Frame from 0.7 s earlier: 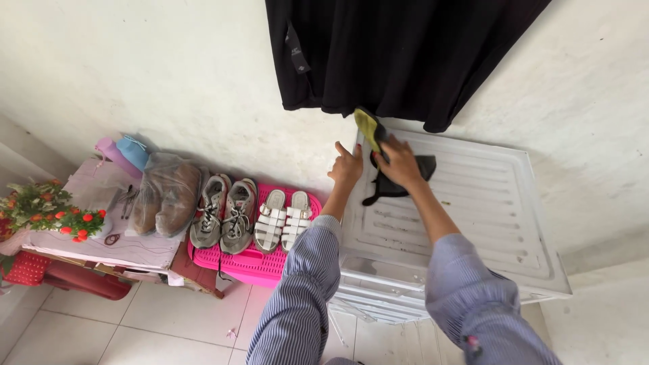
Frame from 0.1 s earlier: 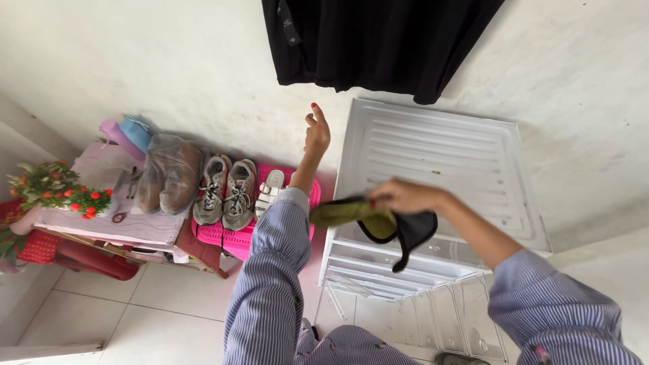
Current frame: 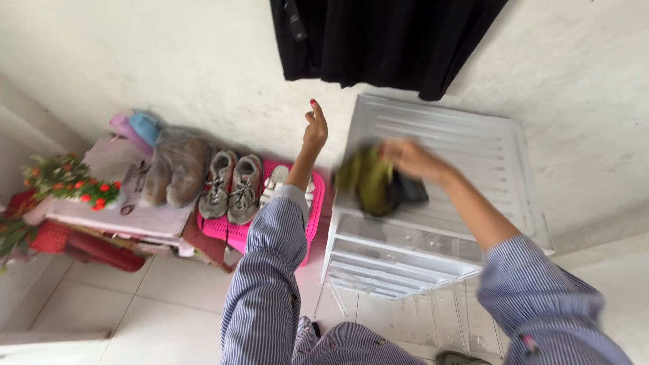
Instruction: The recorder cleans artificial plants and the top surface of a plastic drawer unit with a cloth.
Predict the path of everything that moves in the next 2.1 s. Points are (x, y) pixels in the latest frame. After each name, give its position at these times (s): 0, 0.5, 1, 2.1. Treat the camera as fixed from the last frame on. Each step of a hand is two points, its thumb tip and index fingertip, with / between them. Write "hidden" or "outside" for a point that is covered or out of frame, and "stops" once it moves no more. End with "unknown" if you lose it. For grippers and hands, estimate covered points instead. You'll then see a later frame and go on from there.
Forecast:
black and olive-green cleaning cloth: (376, 180) (373, 195) (361, 201) (558, 194)
left hand: (314, 103)/(310, 112) (288, 114)/(280, 126) (319, 130)/(314, 119) (379, 134)/(370, 119)
right hand: (380, 157)/(376, 155) (361, 200)/(344, 192) (346, 223)/(336, 206) (515, 195)/(520, 182)

